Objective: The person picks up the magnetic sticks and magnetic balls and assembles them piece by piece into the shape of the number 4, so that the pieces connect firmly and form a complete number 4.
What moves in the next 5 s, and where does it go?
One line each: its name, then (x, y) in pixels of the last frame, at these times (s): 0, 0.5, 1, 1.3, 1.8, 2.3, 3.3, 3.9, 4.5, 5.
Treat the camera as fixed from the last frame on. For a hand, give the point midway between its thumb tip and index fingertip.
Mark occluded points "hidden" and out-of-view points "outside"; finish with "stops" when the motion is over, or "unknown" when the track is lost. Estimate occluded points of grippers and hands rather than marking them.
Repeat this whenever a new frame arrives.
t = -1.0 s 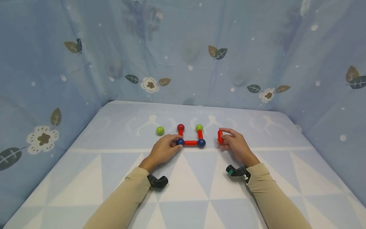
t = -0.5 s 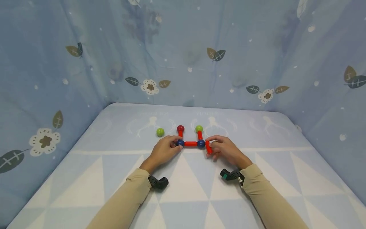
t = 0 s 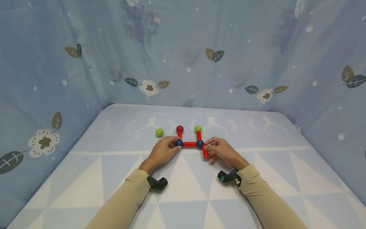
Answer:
green magnetic ball: (160, 133) (160, 133) (160, 133) (160, 133) (160, 133) (160, 133) (160, 133) (160, 133) (171, 135) (182, 141)
left hand: (179, 144) (179, 143) (179, 143) (179, 142) (179, 142) (177, 141) (159, 131) (159, 133) (171, 134) (182, 140)
right hand: (203, 147) (201, 148) (201, 147) (199, 143) stops

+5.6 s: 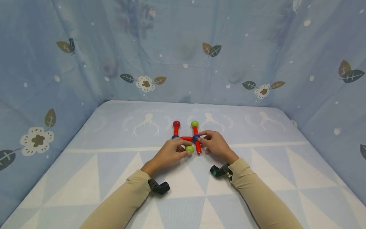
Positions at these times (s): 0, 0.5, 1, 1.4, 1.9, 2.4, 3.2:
green magnetic ball: (189, 150) (192, 153) (197, 157) stops
left hand: (189, 150) (192, 153) (197, 158) (198, 158) (199, 158) (198, 158) (192, 154)

